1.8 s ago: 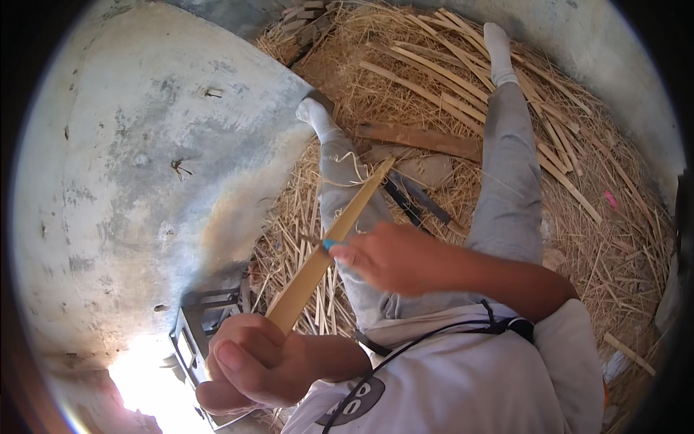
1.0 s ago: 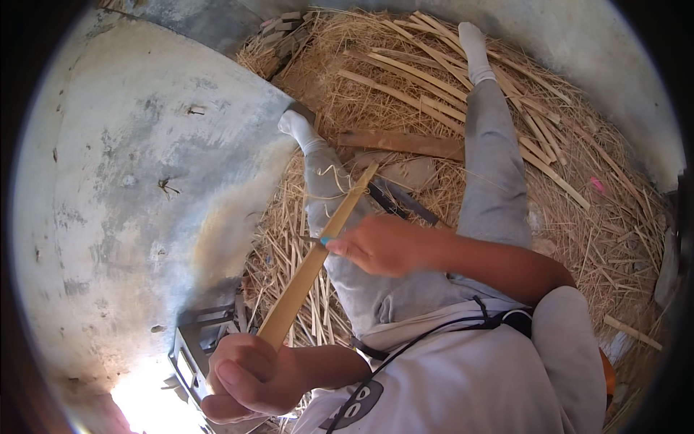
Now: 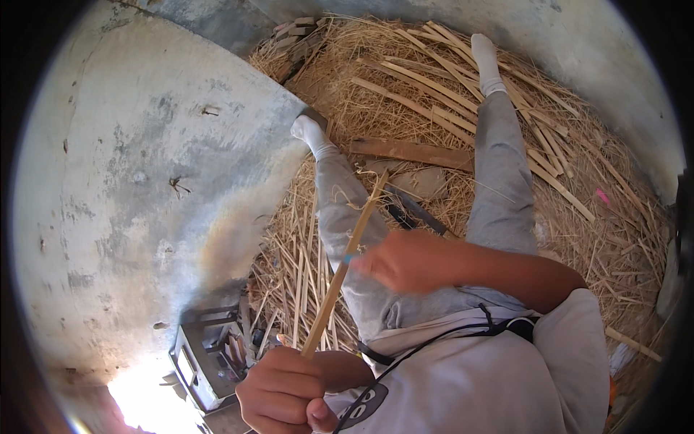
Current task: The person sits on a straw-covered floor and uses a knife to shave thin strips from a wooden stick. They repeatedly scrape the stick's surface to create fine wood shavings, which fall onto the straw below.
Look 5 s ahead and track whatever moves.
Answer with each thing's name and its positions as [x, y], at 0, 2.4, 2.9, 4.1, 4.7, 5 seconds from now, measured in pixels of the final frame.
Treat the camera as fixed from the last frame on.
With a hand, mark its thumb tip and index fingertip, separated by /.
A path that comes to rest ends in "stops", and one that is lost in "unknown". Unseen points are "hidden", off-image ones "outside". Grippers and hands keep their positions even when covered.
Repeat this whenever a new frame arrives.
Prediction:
long flat bamboo stick: [344, 268] [343, 266] [307, 234] [243, 186] [236, 189] [252, 173]
blue utility knife: [348, 260] [376, 220] [448, 175] [464, 208] stops
gray machete with wooden handle: [418, 210] [418, 210] [418, 210] [382, 187] [442, 18] [384, 176]
left hand: [307, 402]/[289, 407] [326, 418]/[316, 419] [197, 330]/[208, 350] [152, 101]/[132, 162] [145, 125]/[133, 179] [182, 73]/[145, 136]
right hand: [359, 266]/[377, 271] [379, 217]/[406, 234] [443, 187]/[451, 186] [420, 186]/[445, 176] [457, 131]/[457, 135] [402, 191]/[414, 196]

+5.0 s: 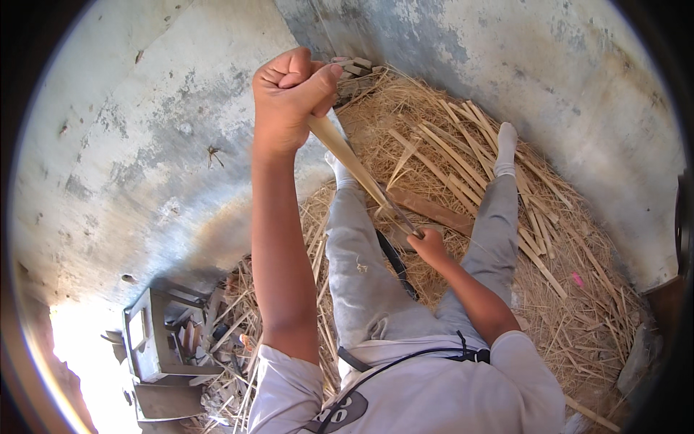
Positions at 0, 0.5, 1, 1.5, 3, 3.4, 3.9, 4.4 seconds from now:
long flat bamboo stick: [350, 161] [361, 158] [342, 157] [343, 159] [334, 175] [343, 173] [348, 183] [340, 234]
blue utility knife: [454, 266] [454, 266] [454, 266] [454, 266] [454, 266] [454, 266] [454, 266] [447, 245]
gray machete with wooden handle: [401, 216] [392, 188] [400, 206] [399, 229] [404, 207] [413, 239] [413, 245] [414, 253]
left hand: [334, 70]/[284, 92] [349, 59]/[299, 79] [298, 69]/[255, 95] [283, 74]/[244, 101] [241, 89]/[214, 126] [252, 78]/[223, 113] [241, 116]/[213, 150] [178, 270]/[183, 297]
right hand: [409, 235]/[417, 242] [401, 227]/[406, 227] [408, 228]/[417, 239] [399, 244]/[406, 251] [400, 238]/[403, 243] [419, 269]/[426, 265] [432, 278]/[440, 272] [433, 253]/[444, 251]

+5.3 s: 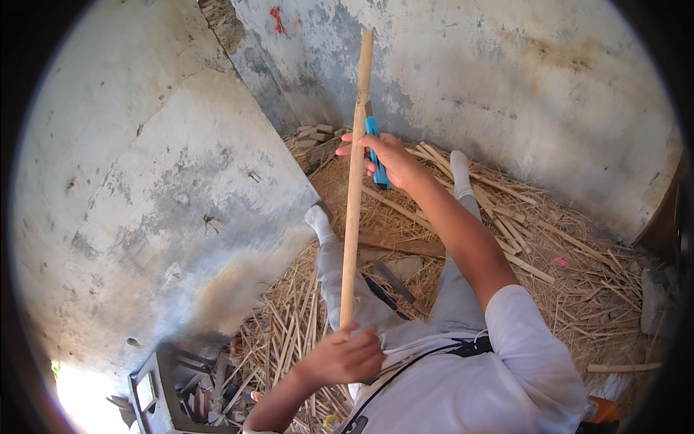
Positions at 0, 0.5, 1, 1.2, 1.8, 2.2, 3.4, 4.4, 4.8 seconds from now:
long flat bamboo stick: [355, 190] [298, 158] [301, 242] [304, 243] [328, 252] [352, 250] [347, 265] [350, 289] [350, 279]
blue utility knife: [376, 152] [341, 185] [348, 250] [348, 245] [402, 249] [378, 258] [402, 270] [374, 288] [384, 271]
left hand: [374, 354]/[373, 355] [233, 136]/[192, 115] [272, 202]/[276, 205] [247, 201]/[252, 220] [299, 207]/[293, 230] [250, 276]/[292, 263] [234, 300]/[272, 287] [250, 367]/[285, 352] [275, 355]/[308, 331]
right hand: [361, 142]/[346, 142] [333, 201]/[315, 205] [339, 261]/[335, 263] [338, 256]/[332, 256] [385, 246]/[386, 251] [378, 267]/[380, 281] [398, 270]/[403, 285] [380, 290]/[386, 296] [387, 277]/[394, 286]

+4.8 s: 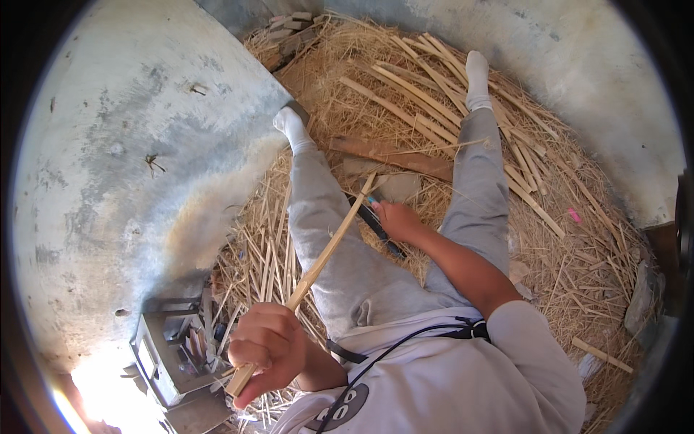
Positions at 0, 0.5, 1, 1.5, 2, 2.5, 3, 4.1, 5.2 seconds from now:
long flat bamboo stick: [320, 264] [305, 286] [311, 280] [318, 274] [315, 261] [321, 264] stops
blue utility knife: [372, 201] [377, 215] [366, 223] [383, 206] [397, 201] [392, 156] [394, 170] [371, 216] [383, 196]
brown wooden plank: [393, 156] [393, 156] [393, 156] [393, 156] [393, 156] [388, 159] [384, 168] [390, 171] [390, 171]
left hand: [235, 408]/[268, 359] [182, 420]/[216, 379] [189, 422]/[219, 388] [186, 418]/[211, 386] [179, 385]/[204, 383] [193, 396]/[200, 381] [190, 397]/[204, 378] [189, 419]/[216, 380] [189, 398]/[192, 372]
right hand: [375, 206]/[384, 215] [381, 221]/[392, 229] [374, 223]/[382, 235] [386, 210]/[393, 218] [395, 205]/[404, 212] [400, 173]/[403, 162] [400, 185]/[403, 174] [377, 223]/[383, 236] [385, 198]/[392, 212]

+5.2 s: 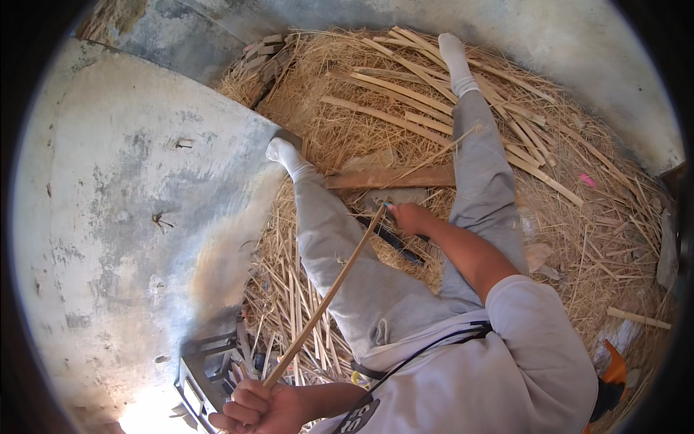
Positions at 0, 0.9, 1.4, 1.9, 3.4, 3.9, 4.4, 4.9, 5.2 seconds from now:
long flat bamboo stick: [330, 295] [341, 305] [342, 307] [333, 304] [316, 302] [276, 293] [224, 239] [232, 196] [232, 195]
blue utility knife: [388, 205] [380, 241] [383, 238] [387, 222] [445, 211] [435, 212] stops
long black knife: [391, 240] [391, 240] [391, 240] [391, 240] [391, 240] [384, 239] [369, 223] [347, 200] [353, 175]
left hand: [228, 433]/[226, 413] outside outside outside outside/[232, 409] [167, 354]/[193, 368] [113, 225]/[138, 246] [118, 154]/[129, 186] [114, 159]/[125, 187]
right hand: [390, 207]/[402, 219] [388, 241]/[398, 248] [391, 243]/[407, 248] [396, 225]/[407, 230] [412, 212]/[417, 205] [404, 247]/[414, 245] [448, 233]/[457, 219] [386, 216]/[398, 225] [378, 199]/[381, 200]

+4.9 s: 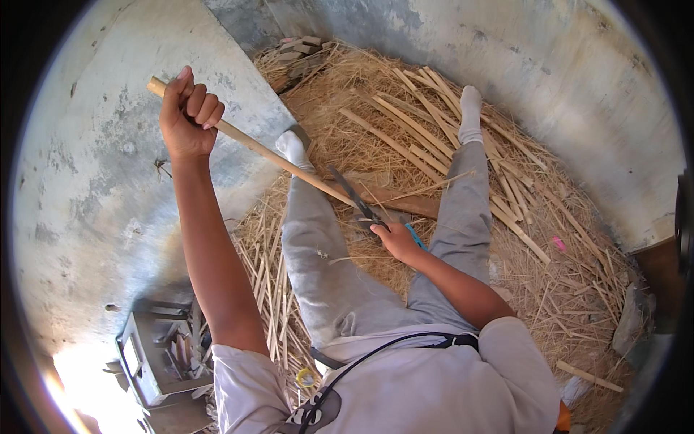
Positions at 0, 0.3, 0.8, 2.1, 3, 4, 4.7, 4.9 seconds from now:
long flat bamboo stick: [266, 153] [265, 153] [280, 148] [274, 178] [272, 172] [273, 172] stops
long black knife: [354, 195] [378, 170] [395, 172] [393, 211] [392, 224] [393, 219] stops
left hand: [183, 71]/[178, 104] [178, 73]/[175, 103] [198, 59]/[190, 85] [161, 111]/[156, 144] [163, 105]/[155, 134] [169, 104]/[162, 131] [160, 104]/[154, 136] [158, 113]/[152, 143]
right hand: [374, 225]/[381, 236] [377, 204]/[377, 208] [377, 225]/[379, 235] [372, 235]/[375, 237] [365, 232]/[367, 244] [367, 228]/[371, 245] [377, 232]/[381, 248] [370, 231]/[373, 248]

